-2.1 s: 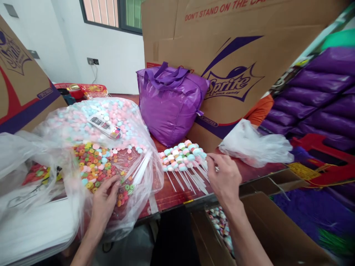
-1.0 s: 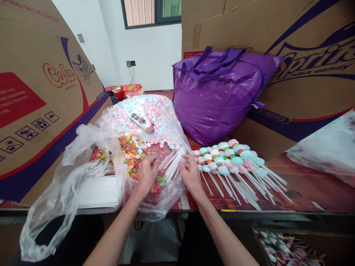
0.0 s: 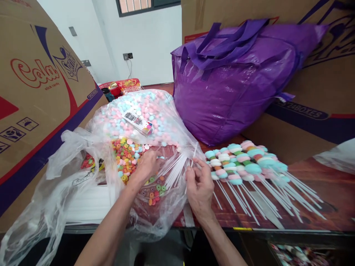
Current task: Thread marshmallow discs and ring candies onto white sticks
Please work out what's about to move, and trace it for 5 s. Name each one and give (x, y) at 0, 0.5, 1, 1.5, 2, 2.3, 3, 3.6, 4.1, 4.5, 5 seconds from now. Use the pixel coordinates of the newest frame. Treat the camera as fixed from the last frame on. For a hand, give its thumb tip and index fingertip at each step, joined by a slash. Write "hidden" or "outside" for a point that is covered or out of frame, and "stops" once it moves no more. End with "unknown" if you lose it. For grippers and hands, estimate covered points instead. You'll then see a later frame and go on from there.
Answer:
white stick: (194, 158) (173, 192) (170, 195) (160, 191) (160, 190) (158, 190) (166, 183) (166, 183) (166, 184) (165, 183) (164, 184)
pink marshmallow disc: hidden hidden hidden (145, 166) (150, 171) (152, 175) (165, 181) (165, 181) (165, 180) (163, 179) (161, 180)
left hand: (160, 161)/(164, 161) (145, 166)/(147, 168) (146, 165)/(150, 165) (148, 166)/(148, 163) (152, 172)/(154, 167) (152, 176)/(155, 172) (153, 169)/(154, 174) (155, 158)/(158, 159) (156, 159)/(159, 156) (158, 168)/(159, 164) (158, 170)/(157, 166)
right hand: (189, 168)/(191, 160) (172, 189)/(173, 174) (168, 196)/(164, 185) (163, 198)/(157, 194) (161, 195)/(155, 192) (159, 193)/(156, 200) (167, 187)/(166, 196) (166, 187)/(165, 196) (167, 188)/(165, 195) (166, 188)/(161, 187) (164, 189)/(159, 187)

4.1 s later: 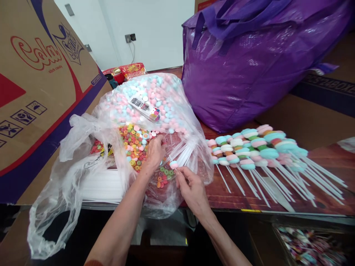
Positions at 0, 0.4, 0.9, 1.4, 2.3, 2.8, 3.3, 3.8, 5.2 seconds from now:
orange ring candy: hidden (166, 154) (164, 157) (163, 157) (162, 159) (167, 162) hidden hidden hidden
blue marshmallow disc: hidden hidden hidden hidden hidden hidden hidden (157, 168) (157, 152)
left hand: (164, 145)/(167, 142) (168, 152)/(168, 149) (167, 154)/(165, 151) (164, 156)/(161, 153) (164, 158)/(164, 154) (164, 162)/(171, 158) (168, 167)/(174, 169) (150, 162)/(158, 155) (152, 156)/(156, 155)
right hand: (176, 171)/(174, 179) (175, 171)/(170, 171) (173, 172)/(168, 171) (173, 172)/(168, 173) (170, 174)/(167, 177) (173, 174)/(172, 182) (175, 173)/(172, 180) (176, 170)/(177, 182) (173, 173)/(173, 182)

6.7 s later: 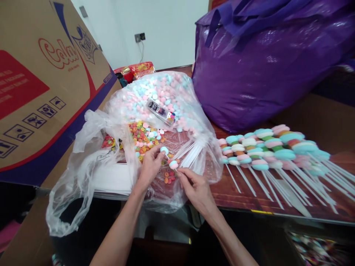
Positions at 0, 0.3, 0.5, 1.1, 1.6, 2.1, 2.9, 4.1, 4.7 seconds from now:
white stick: (175, 167) (176, 167) (178, 168) (184, 166) (180, 165) (177, 165) (177, 168) (177, 169) (180, 165)
pink marshmallow disc: (174, 165) (174, 165) (176, 166) (184, 165) (179, 163) (176, 162) (175, 165) (176, 167) (180, 164)
orange ring candy: (171, 160) (171, 161) (174, 161) (176, 161) (178, 160) (173, 159) (173, 161) (173, 164) (178, 161)
blue marshmallow disc: (164, 150) (166, 152) (170, 155) (181, 160) (176, 156) (171, 155) (169, 157) (171, 161) (177, 158)
yellow ring candy: hidden hidden hidden hidden hidden (166, 150) (166, 153) (168, 156) (174, 154)
left hand: (166, 152)/(167, 148) (167, 153)/(168, 147) (168, 157)/(173, 152) (178, 161)/(184, 158) (156, 144)/(162, 145) (167, 147)/(164, 146) (167, 151)/(161, 151) (172, 153)/(168, 152) (164, 142)/(165, 139)
right hand: (179, 172)/(174, 173) (179, 173)/(177, 180) (181, 173)/(180, 181) (184, 168)/(183, 177) (181, 168)/(182, 178) (180, 170)/(174, 169) (178, 172)/(176, 177) (179, 172)/(177, 178) (182, 168)/(180, 175)

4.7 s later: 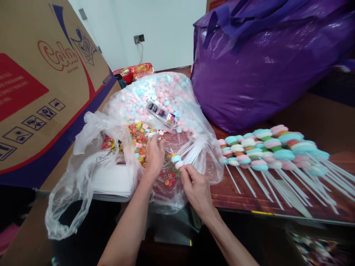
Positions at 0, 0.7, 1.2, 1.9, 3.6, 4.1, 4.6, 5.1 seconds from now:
white stick: (180, 166) (178, 167) (178, 167) (179, 166) (174, 169) (175, 170) (172, 171) (175, 169)
pink marshmallow disc: (179, 165) (177, 166) (177, 165) (178, 165) (173, 167) (174, 168) (172, 169) (175, 168)
orange ring candy: (177, 162) (175, 163) (176, 162) (176, 162) (171, 164) (173, 165) (170, 167) (173, 165)
blue marshmallow disc: (176, 159) (173, 160) (174, 159) (175, 158) (168, 161) (171, 162) (167, 163) (171, 162)
yellow ring candy: (174, 155) (171, 156) (172, 155) (172, 154) (166, 157) (169, 157) (165, 158) (169, 158)
pale blue and white marshmallow disc: hidden hidden hidden (160, 149) hidden (167, 154) stops
left hand: (163, 143)/(164, 140) (151, 140)/(155, 137) (151, 140)/(156, 138) (159, 149)/(159, 147) unknown
right hand: (182, 169)/(179, 176) (179, 169)/(178, 177) (180, 169)/(178, 175) (180, 169)/(179, 177) (176, 172)/(174, 177) (176, 173)/(175, 179) (174, 174)/(172, 179) (176, 172)/(176, 179)

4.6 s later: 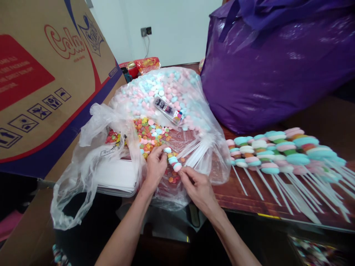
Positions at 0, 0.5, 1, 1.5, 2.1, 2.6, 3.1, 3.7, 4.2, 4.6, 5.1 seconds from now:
white stick: (178, 168) (181, 167) (180, 165) (188, 166) (306, 165) hidden hidden hidden hidden hidden hidden
pink marshmallow disc: (177, 167) (181, 165) (180, 163) (187, 165) (306, 159) hidden hidden hidden hidden hidden hidden
orange ring candy: (175, 164) (178, 162) (178, 161) (185, 162) hidden hidden hidden hidden hidden hidden hidden
blue marshmallow disc: (173, 160) (177, 159) (176, 157) (183, 159) hidden hidden hidden hidden hidden hidden hidden
yellow ring candy: (170, 155) (175, 156) (174, 154) (180, 155) hidden hidden hidden hidden hidden hidden hidden
white stick: hidden hidden hidden hidden hidden hidden hidden (184, 161) (183, 164) (183, 164) (192, 160)
right hand: (180, 172)/(177, 176) (182, 170)/(181, 177) (183, 169)/(177, 171) (197, 173)/(187, 174) (299, 166)/(294, 161) (200, 158)/(198, 157) unknown

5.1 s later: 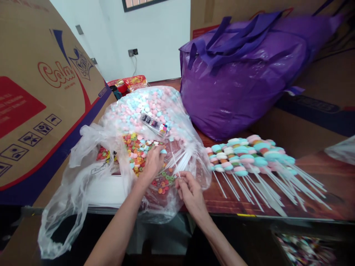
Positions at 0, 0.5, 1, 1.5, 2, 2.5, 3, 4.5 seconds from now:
white stick: (177, 170) (168, 172) (170, 175) (174, 172) stops
blue marshmallow disc: (163, 151) (158, 156) (163, 163) (169, 162) (168, 161) (166, 162) (167, 161) (173, 170)
yellow ring candy: hidden hidden hidden hidden hidden (160, 153) (163, 156) (170, 165)
left hand: (163, 154)/(166, 151) (160, 158)/(160, 152) (161, 168)/(167, 161) (160, 152)/(165, 150) (158, 154)/(161, 154) (162, 154)/(161, 151) (163, 157)/(163, 153) (154, 148)/(159, 147)
right hand: (178, 178)/(176, 178) (172, 179)/(167, 178) (173, 179)/(168, 177) (176, 176)/(170, 173) (176, 176)/(169, 174) (174, 178)/(168, 175) (174, 177)/(169, 175) (176, 176)/(173, 182)

